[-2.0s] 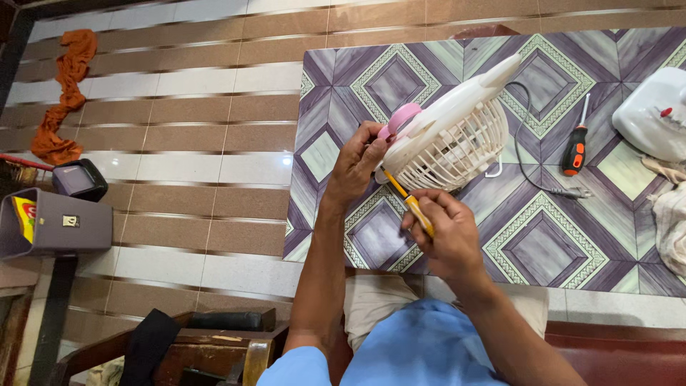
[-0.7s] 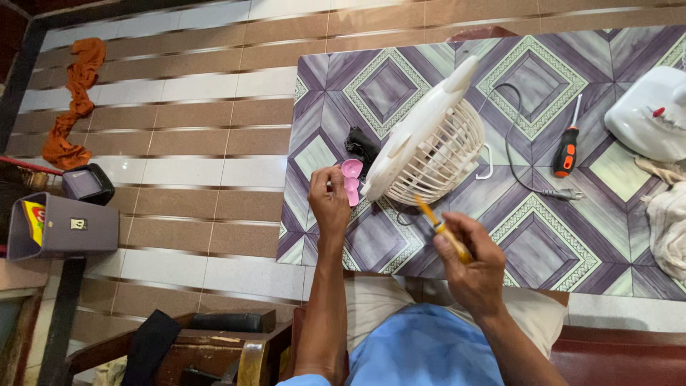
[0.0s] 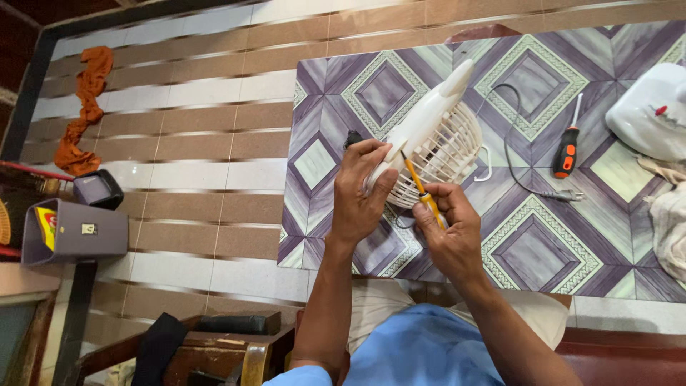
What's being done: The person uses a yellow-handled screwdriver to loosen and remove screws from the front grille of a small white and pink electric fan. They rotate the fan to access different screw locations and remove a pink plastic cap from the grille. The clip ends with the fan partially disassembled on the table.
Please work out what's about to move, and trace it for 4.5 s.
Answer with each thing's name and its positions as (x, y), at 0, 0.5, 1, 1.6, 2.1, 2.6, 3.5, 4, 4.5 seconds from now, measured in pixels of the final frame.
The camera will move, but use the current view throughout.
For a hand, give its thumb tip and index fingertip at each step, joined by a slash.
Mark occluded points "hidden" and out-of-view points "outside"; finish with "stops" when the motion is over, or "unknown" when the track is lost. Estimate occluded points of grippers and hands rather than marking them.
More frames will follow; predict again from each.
small white and pink electric fan: (429, 142) (427, 140) (427, 135) (423, 137) (419, 140) (421, 147) (424, 140) (410, 123) (409, 124)
yellow-handled screwdriver: (426, 196) (439, 201) (427, 210) (416, 212) (414, 213) (411, 214) (412, 207) (393, 178) (385, 172)
left hand: (395, 170)/(388, 146) (390, 164)/(385, 142) (379, 182)/(366, 163) (380, 182)/(365, 166) (378, 177)/(370, 154) (382, 176)/(377, 150) (381, 162)/(371, 137) (356, 135)/(351, 116) (354, 138)/(352, 121)
right hand: (417, 205)/(421, 191) (431, 212)/(437, 198) (419, 222)/(423, 205) (407, 223)/(409, 206) (425, 207)/(408, 207) (422, 217)/(407, 200) (412, 219)/(419, 199) (395, 191)/(400, 170) (385, 181)/(390, 161)

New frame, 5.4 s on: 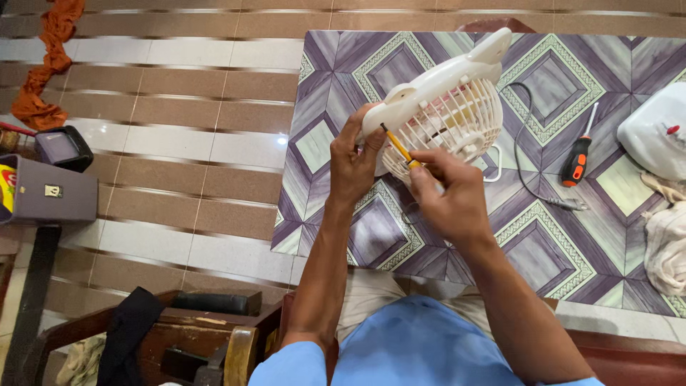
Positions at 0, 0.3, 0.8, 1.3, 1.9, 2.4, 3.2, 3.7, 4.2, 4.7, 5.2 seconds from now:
small white and pink electric fan: (442, 109) (445, 115) (450, 117) (455, 117) (455, 120) (457, 121) (453, 117) stops
yellow-handled screwdriver: (409, 160) (415, 166) (431, 174) (430, 182) (428, 186) (431, 186) (435, 180) (433, 182) (434, 190) (428, 185) (429, 185)
left hand: (385, 127)/(380, 104) (391, 130)/(386, 107) (398, 136)/(393, 112) (403, 140)/(398, 116) (401, 144)/(396, 120) (401, 142)/(397, 116) stops
right hand: (411, 166)/(407, 153) (423, 169)/(418, 148) (446, 175)/(453, 153) (433, 186)/(457, 168) (436, 195)/(453, 178) (442, 190)/(467, 181) (451, 189)/(475, 179) (431, 202)/(463, 193) (436, 207)/(459, 188) (434, 200)/(440, 186) (432, 200)/(440, 183)

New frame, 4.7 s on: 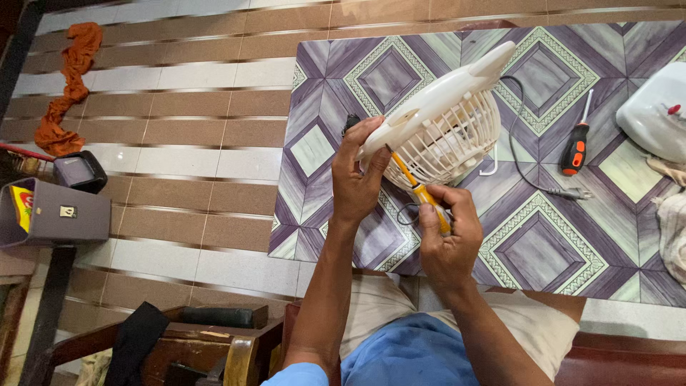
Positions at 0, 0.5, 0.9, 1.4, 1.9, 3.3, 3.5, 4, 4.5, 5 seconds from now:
left hand: (389, 148)/(379, 122) (389, 149)/(381, 123) (389, 149)/(382, 122) (381, 155)/(369, 125) (406, 155)/(365, 129) (399, 153)/(367, 130) (399, 151)/(369, 131) (395, 152)/(369, 133) (363, 150)/(358, 133) (356, 154)/(360, 142)
right hand: (427, 206)/(432, 191) (424, 205)/(430, 187) (434, 186)/(422, 183) (437, 189)/(451, 177) (429, 199)/(450, 191) (438, 194)/(451, 184) (413, 201)/(450, 191) (417, 187)/(443, 177) (438, 201)/(457, 191) (437, 205)/(450, 196)

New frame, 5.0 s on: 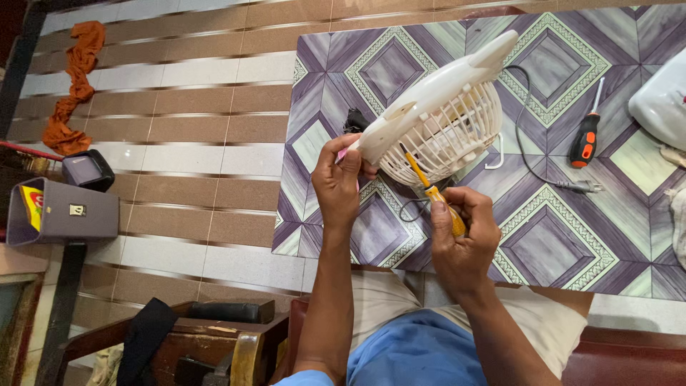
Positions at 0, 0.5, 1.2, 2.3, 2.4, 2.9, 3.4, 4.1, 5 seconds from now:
small white and pink electric fan: (439, 114) (443, 117) (443, 123) (443, 149) (443, 150) (421, 152) stops
yellow-handled screwdriver: (432, 193) (441, 192) (467, 188) (501, 160) (500, 165) (491, 159) (513, 161) (513, 166) (514, 171)
left hand: (354, 150)/(359, 138) (363, 138)/(370, 127) (371, 137)/(384, 121) (493, 112)/(506, 81) (492, 115)/(506, 83) (484, 123)/(504, 84) (504, 146)/(509, 127) (507, 149)/(519, 128) (509, 147)/(518, 126)
right hand: (439, 203)/(452, 193) (446, 203)/(461, 189) (474, 201)/(485, 190) (509, 168)/(507, 156) (519, 169)/(498, 159) (497, 168)/(507, 150) (518, 170)/(543, 155) (553, 173)/(515, 166) (554, 169)/(504, 173)

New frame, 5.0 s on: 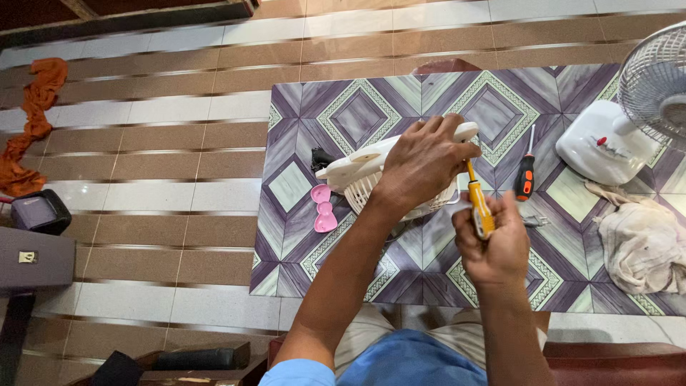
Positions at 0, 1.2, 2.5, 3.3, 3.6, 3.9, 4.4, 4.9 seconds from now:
small white and pink electric fan: (397, 172) (405, 173) (401, 165) (403, 164) (405, 162) (404, 164) (400, 150) (392, 143)
yellow-handled screwdriver: (475, 191) (479, 184) (481, 177) (481, 174) (490, 185) (468, 198) (452, 191) (456, 180)
left hand: (469, 171)/(475, 154) (463, 145)/(475, 104) (441, 124)/(448, 108) (445, 120)/(446, 105) (451, 134)/(443, 109) (444, 133)/(445, 116) (442, 95)/(420, 96) (431, 84)/(406, 92)
right hand: (506, 188)/(467, 192) (492, 196)/(497, 195) (470, 185)/(508, 181) (476, 182)/(496, 178) (486, 194)/(504, 189) (470, 202)/(480, 199) (457, 197)/(457, 190) (456, 188)/(460, 179)

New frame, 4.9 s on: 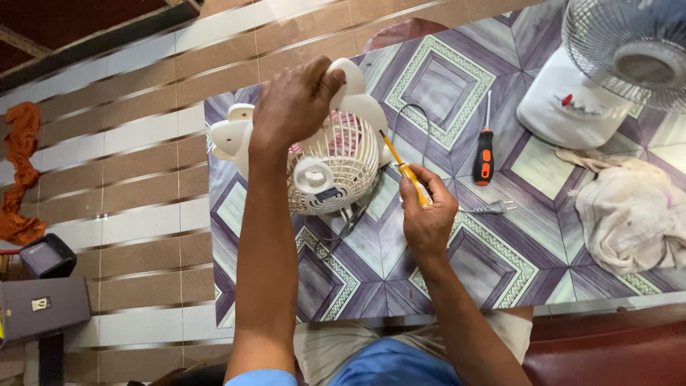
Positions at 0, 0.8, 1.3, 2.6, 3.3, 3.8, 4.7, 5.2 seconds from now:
small white and pink electric fan: (319, 145) (317, 147) (320, 148) (313, 132) (320, 140) (320, 140) (317, 146) (319, 149)
yellow-handled screwdriver: (405, 170) (398, 161) (400, 159) (404, 188) (396, 194) (396, 194) (391, 188) (386, 191)
left hand: (342, 71)/(325, 83) (348, 75)/(333, 82) (351, 77)/(337, 80) (331, 52)/(322, 66) (353, 82)/(333, 68) (351, 82)/(333, 69) (353, 89)/(333, 74) (357, 89)/(338, 71)
right hand: (405, 180)/(411, 167) (408, 162)/(398, 155) (404, 160)/(401, 152) (401, 196)/(405, 179) (393, 204)/(396, 190) (395, 201)/(397, 191) (390, 190)/(395, 187) (383, 195)/(390, 186)

